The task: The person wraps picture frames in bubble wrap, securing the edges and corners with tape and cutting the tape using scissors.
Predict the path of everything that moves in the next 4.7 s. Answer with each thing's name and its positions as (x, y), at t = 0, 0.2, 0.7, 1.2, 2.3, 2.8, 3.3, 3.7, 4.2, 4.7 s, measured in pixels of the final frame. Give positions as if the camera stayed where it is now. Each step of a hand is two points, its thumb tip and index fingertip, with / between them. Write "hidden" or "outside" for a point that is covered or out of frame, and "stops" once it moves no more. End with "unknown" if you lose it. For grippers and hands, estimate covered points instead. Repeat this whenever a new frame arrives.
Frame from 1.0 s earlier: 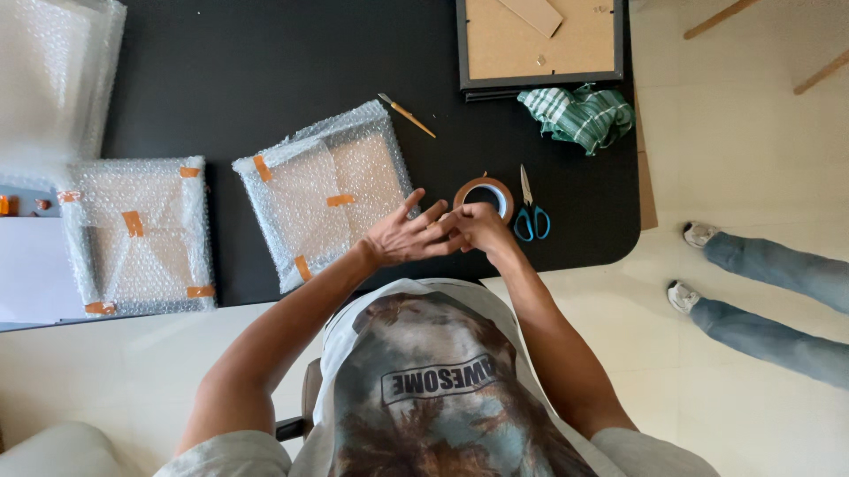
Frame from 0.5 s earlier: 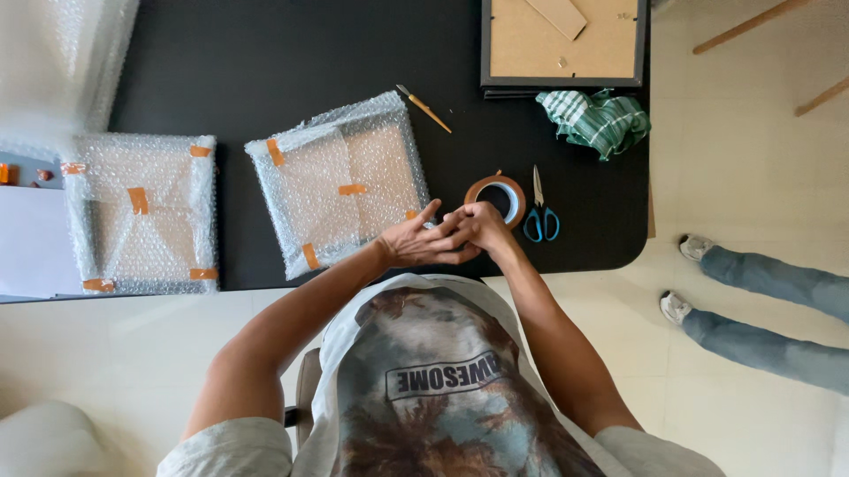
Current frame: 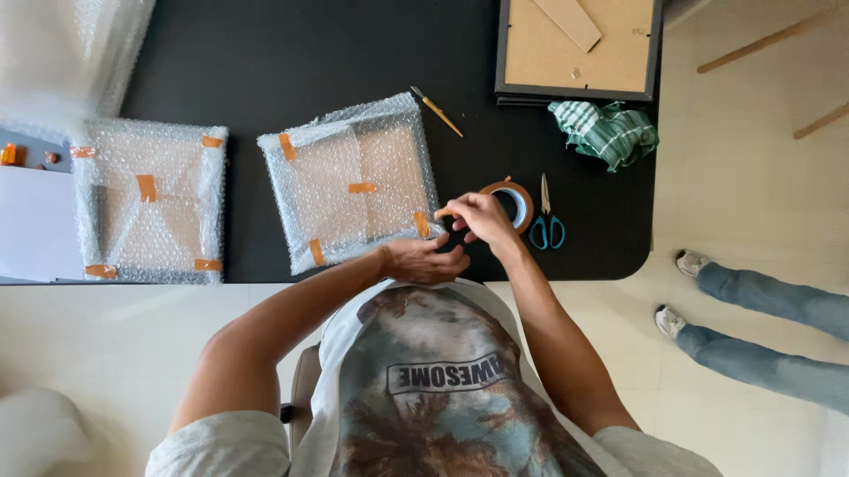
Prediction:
strip of orange-brown tape: (442, 212) (446, 179) (443, 174) (440, 127) (395, 108) (401, 130) (385, 133) (388, 141) stops
left hand: (442, 264)/(457, 263) (428, 246)/(442, 249) (377, 132)/(361, 100) (381, 132)/(375, 125) (374, 148)/(374, 143) (371, 147)/(376, 146) (373, 141)/(373, 146) (371, 144)/(374, 146) (370, 139)/(378, 138) (376, 149)/(381, 136)
right hand: (446, 204)/(447, 211) (456, 184)/(461, 184) (447, 194)/(452, 183) (428, 170)/(447, 141) (402, 151)/(391, 120) (405, 139)/(409, 141) (387, 144)/(392, 148) (390, 149)/(393, 154) (386, 154)/(391, 154) (385, 169)/(392, 161)

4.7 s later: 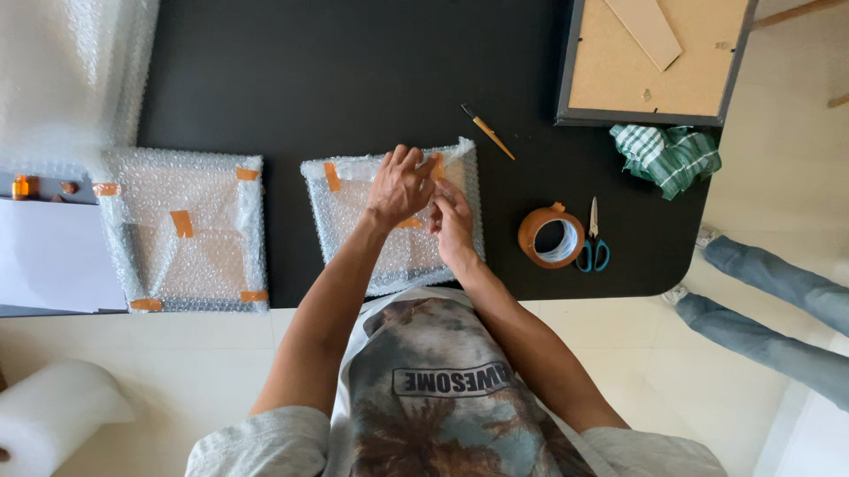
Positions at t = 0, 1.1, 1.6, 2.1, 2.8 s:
left hand: (429, 177)/(434, 163) (434, 176)/(426, 163) (435, 174)/(438, 150) (434, 217)/(431, 183) (332, 236)/(319, 223)
right hand: (434, 194)/(440, 181) (447, 210)/(448, 176) (445, 217)/(434, 178) (462, 237)/(459, 198) (466, 228)/(478, 214)

